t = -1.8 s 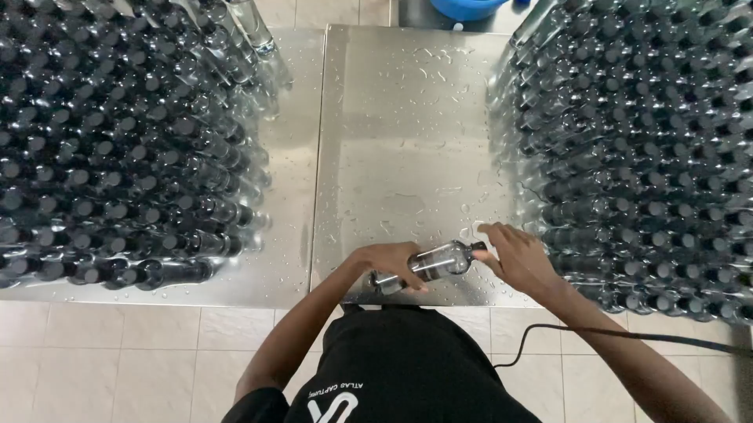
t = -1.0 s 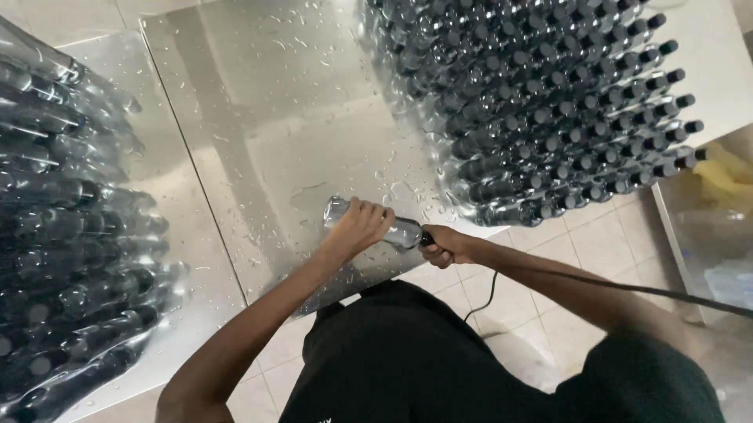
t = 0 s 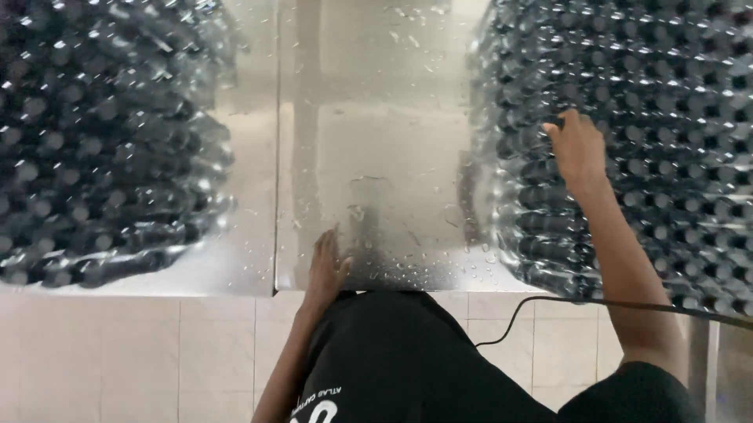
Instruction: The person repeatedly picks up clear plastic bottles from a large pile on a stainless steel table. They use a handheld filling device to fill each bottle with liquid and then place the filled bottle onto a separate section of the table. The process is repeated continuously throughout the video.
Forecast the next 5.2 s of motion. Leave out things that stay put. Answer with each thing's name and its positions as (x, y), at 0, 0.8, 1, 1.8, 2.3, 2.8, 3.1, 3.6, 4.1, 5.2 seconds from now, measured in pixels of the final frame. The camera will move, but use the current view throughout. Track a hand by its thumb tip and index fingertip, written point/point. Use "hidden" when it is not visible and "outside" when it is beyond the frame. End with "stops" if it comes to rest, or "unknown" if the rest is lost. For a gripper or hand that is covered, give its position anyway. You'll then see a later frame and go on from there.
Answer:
clear plastic bottle with black cap: hidden (156, 203) (156, 203) (312, 220) (350, 228) (366, 234) (379, 246) (394, 262) (393, 277) (436, 249)
left hand: (349, 259)/(335, 232) (193, 278)/(207, 265) (132, 310)/(151, 272) (326, 235)/(325, 207) (360, 219)/(365, 215) (380, 236)/(384, 225) (388, 259)/(398, 242) (401, 283)/(414, 266) (397, 301)/(412, 288) (436, 272)/(447, 235)
right hand: (545, 123)/(561, 120) (267, 199)/(278, 155) (160, 226)/(157, 165) (310, 216)/(342, 170) (421, 251)/(434, 239) (415, 226)/(416, 210) (420, 219)/(417, 197) (437, 224)/(442, 231) (447, 272)/(445, 248) (488, 230)/(491, 256)

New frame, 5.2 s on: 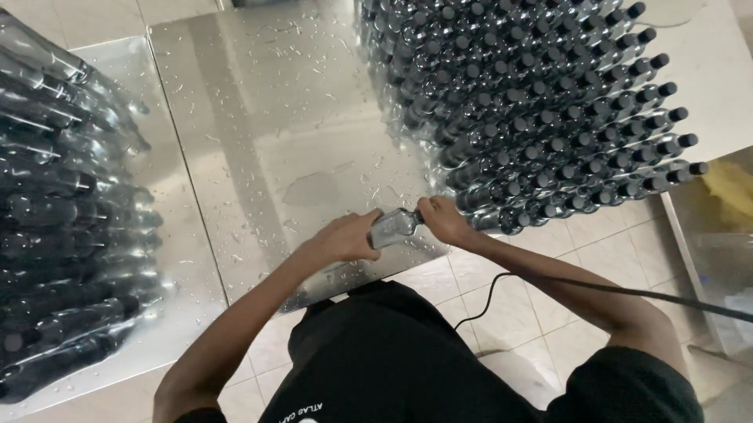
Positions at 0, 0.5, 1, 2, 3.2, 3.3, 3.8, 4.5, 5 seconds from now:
clear plastic bottle with black cap: (376, 235) (387, 197) (428, 134) hidden hidden hidden hidden hidden hidden
clear plastic bottle with black cap: hidden hidden hidden (102, 306) (283, 238) (296, 235) (316, 233) (316, 256) (297, 258)
left hand: (381, 256)/(383, 218) (388, 213)/(394, 175) (315, 250)/(289, 220) (204, 324)/(171, 315) (301, 237)/(300, 232) (312, 234)/(311, 233) (331, 237)/(332, 232) (329, 275)/(330, 253) (311, 264)/(316, 257)
right hand: (418, 201)/(429, 223) (419, 177)/(423, 181) (439, 125)/(449, 112) (193, 288)/(197, 239) (297, 208)/(322, 173) (328, 206)/(352, 173) (341, 208)/(353, 187) (346, 213)/(365, 212) (346, 209)/(351, 194)

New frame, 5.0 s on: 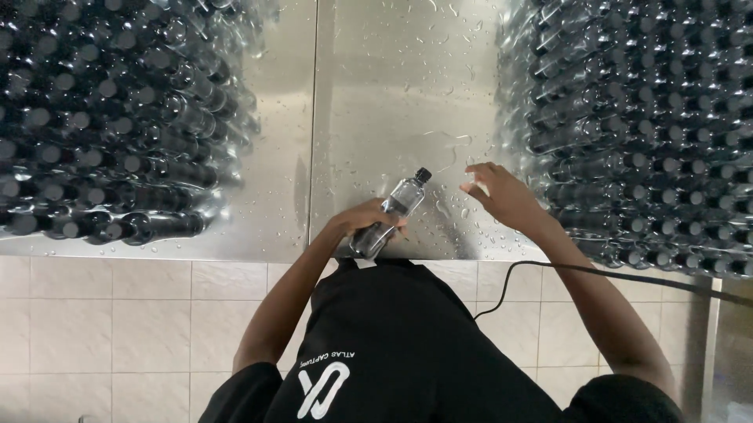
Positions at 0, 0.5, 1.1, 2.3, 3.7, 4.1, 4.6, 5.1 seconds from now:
clear plastic bottle with black cap: (389, 214) (395, 232) (421, 249) (552, 168) hidden hidden hidden hidden
clear plastic bottle with black cap: hidden hidden hidden hidden outside outside (378, 169) (412, 200)
left hand: (405, 224)/(405, 219) (405, 251)/(407, 247) (428, 273)/(429, 270) (433, 212)/(446, 174) (294, 279)/(288, 267) (294, 229)/(293, 210) (401, 185)/(400, 172) (429, 206)/(428, 201)
right hand: (463, 185)/(466, 173) (448, 212)/(452, 196) (480, 255)/(490, 235) (575, 161)/(587, 161) outside outside (378, 114)/(383, 106) (475, 201)/(472, 192)

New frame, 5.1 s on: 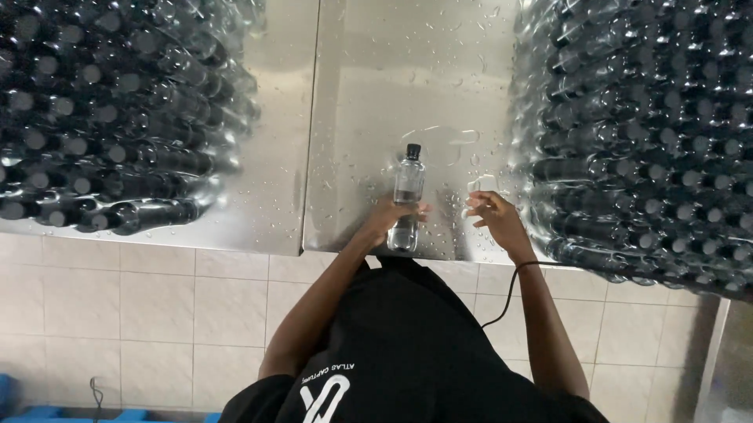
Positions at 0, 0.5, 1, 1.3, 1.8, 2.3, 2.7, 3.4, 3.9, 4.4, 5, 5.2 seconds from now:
clear plastic bottle with black cap: (407, 200) (423, 204) (393, 206) (381, 217) (374, 229) (392, 225) (425, 230) (447, 227) (498, 223) (557, 208) hidden hidden
left hand: (425, 206)/(424, 201) (442, 222)/(435, 205) (409, 216)/(405, 207) (392, 230)/(390, 222) (378, 257)/(384, 234) (389, 252)/(401, 220) (418, 257)/(427, 222) (448, 230)/(457, 225) (482, 226)/(513, 209) (415, 220)/(418, 179) (372, 233)/(361, 199) (341, 236)/(327, 209)
right hand: (472, 204)/(470, 194) (471, 177)/(472, 162) (462, 180)/(459, 162) (436, 189)/(434, 171) (420, 206)/(430, 193) (440, 226)/(450, 197) (484, 221)/(482, 252) (492, 238)/(499, 261) (550, 238)/(546, 236) (572, 209)/(591, 206) (557, 177)/(587, 167) (382, 123)/(398, 93)

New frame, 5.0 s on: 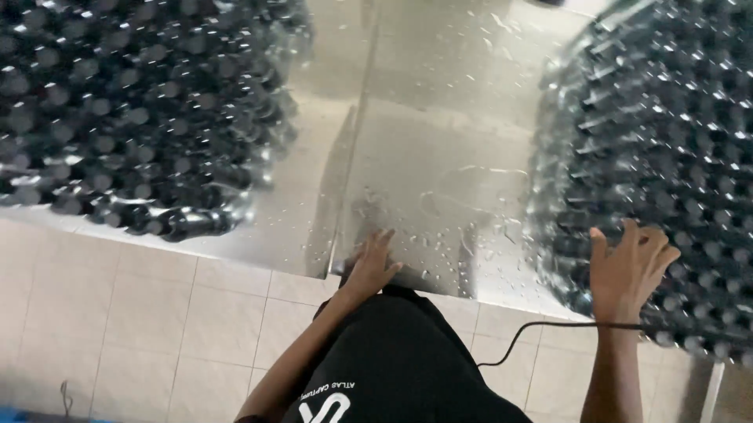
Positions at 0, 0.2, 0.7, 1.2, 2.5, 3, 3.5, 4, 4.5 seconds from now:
clear plastic bottle with black cap: hidden hidden outside (346, 114) (456, 244) (466, 271) (455, 271) (440, 288) (457, 304)
left hand: (402, 265)/(394, 231) (371, 265)/(360, 237) (327, 277)/(318, 257) (345, 214)/(317, 174) (476, 254)/(472, 244) (467, 291)/(476, 272) (457, 296)/(465, 259) (448, 310)/(450, 296) (471, 335)/(465, 327)
right hand: (594, 233)/(624, 227) (436, 165)/(450, 138) outside (342, 91)/(359, 75) (512, 246)/(514, 233) (528, 252)/(520, 231) (515, 267)/(517, 261) (502, 278)/(498, 301) (520, 294)/(515, 303)

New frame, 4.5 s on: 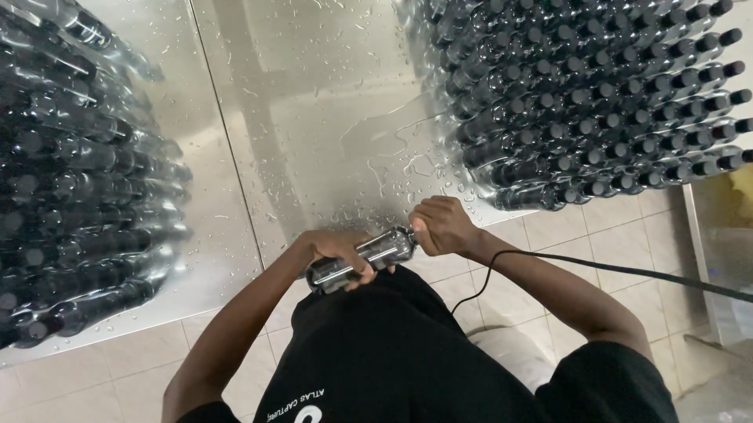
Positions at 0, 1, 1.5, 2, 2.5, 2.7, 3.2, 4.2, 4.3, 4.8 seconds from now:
clear plastic bottle with black cap: (362, 258) (477, 190) (515, 190) hidden hidden hidden hidden hidden hidden hidden
clear plastic bottle with black cap: hidden hidden hidden hidden (94, 146) (123, 161) (288, 203) (346, 207) (342, 215) (343, 230)
left hand: (378, 281)/(376, 276) (431, 217)/(437, 176) (314, 250)/(292, 231) (273, 267)/(244, 247) (233, 305)/(207, 295) (227, 288)/(202, 276) (314, 214)/(308, 186) (362, 221)/(357, 203) (356, 231)/(353, 208) (361, 251)/(352, 208)
right hand: (416, 223)/(424, 232) (495, 192)/(508, 191) (531, 169)/(535, 168) (317, 163)/(329, 135) (64, 139)/(82, 125) (125, 150)/(123, 137) (260, 151)/(260, 134) (373, 167)/(364, 149) (369, 174)/(361, 161) (377, 187)/(399, 207)

